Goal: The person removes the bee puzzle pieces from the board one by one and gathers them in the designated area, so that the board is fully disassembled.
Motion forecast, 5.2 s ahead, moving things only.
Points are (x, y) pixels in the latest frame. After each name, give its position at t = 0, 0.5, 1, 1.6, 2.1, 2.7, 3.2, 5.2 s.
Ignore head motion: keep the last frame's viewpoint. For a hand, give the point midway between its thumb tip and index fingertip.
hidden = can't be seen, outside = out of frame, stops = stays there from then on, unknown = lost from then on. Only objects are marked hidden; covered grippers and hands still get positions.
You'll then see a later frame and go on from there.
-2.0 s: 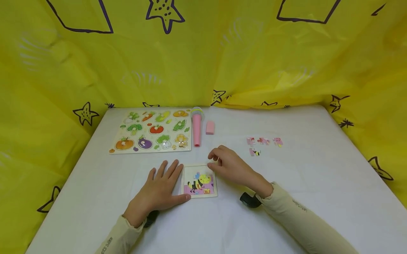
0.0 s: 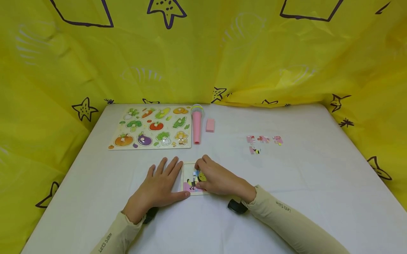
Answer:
puzzle piece with blue wings and bee stripes: (197, 177) (198, 176) (198, 176) (197, 176) (197, 177) (212, 168) (236, 162) (266, 148)
right hand: (199, 179) (198, 179) (197, 179) (197, 176) (198, 173) (215, 164) (240, 157) (271, 145)

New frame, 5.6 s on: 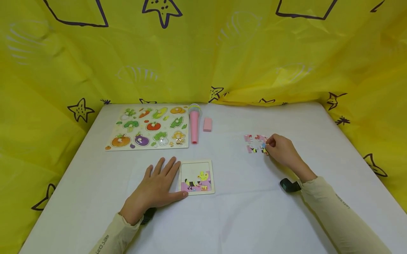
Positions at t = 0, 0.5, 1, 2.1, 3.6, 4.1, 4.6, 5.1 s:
puzzle piece with yellow bee face: (205, 176) (205, 176) (205, 176) (205, 176) (204, 175) (203, 176) (210, 168) (239, 155)
right hand: (270, 146) (270, 146) (269, 144) (214, 165) (204, 181) (203, 181) (213, 168) (242, 154)

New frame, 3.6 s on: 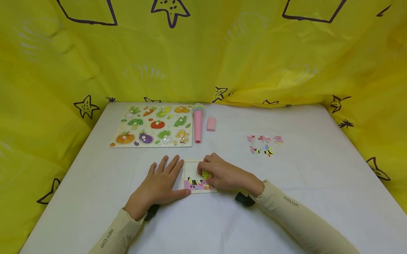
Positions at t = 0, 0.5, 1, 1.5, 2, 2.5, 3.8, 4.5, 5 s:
puzzle piece with yellow bee face: (207, 174) (206, 175) (214, 167) (242, 155) (268, 148) (280, 147) (281, 150) stops
right hand: (207, 179) (206, 180) (216, 167) (246, 154) (272, 144) (285, 143) (288, 149) (288, 149) (287, 144)

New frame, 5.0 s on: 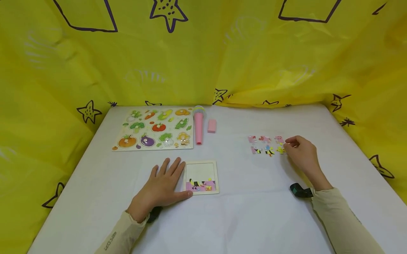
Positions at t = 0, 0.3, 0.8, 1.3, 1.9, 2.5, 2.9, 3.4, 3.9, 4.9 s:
right hand: (288, 144) (268, 143) (223, 157) (201, 172) (197, 181) (193, 184) (192, 187) (193, 189) (193, 190) (191, 185)

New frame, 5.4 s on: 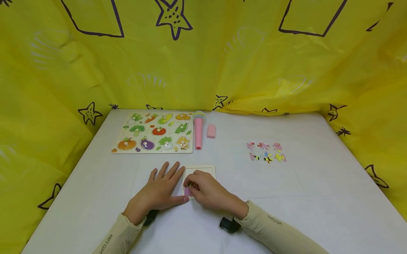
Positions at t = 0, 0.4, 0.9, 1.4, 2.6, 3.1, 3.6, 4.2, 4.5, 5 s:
pink corner puzzle piece with bee tail: (188, 190) (188, 190) (189, 190) (204, 185) (248, 170) (256, 168) stops
right hand: (190, 188) (190, 189) (190, 187) (206, 182) (251, 167) (262, 165) stops

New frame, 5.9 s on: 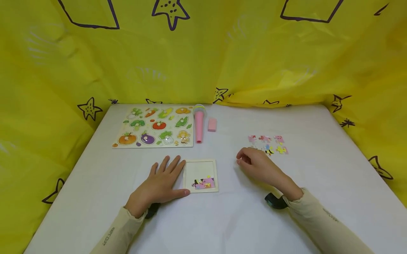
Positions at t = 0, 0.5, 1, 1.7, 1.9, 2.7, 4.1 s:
right hand: (241, 162) (212, 174) (207, 177) (199, 185) stops

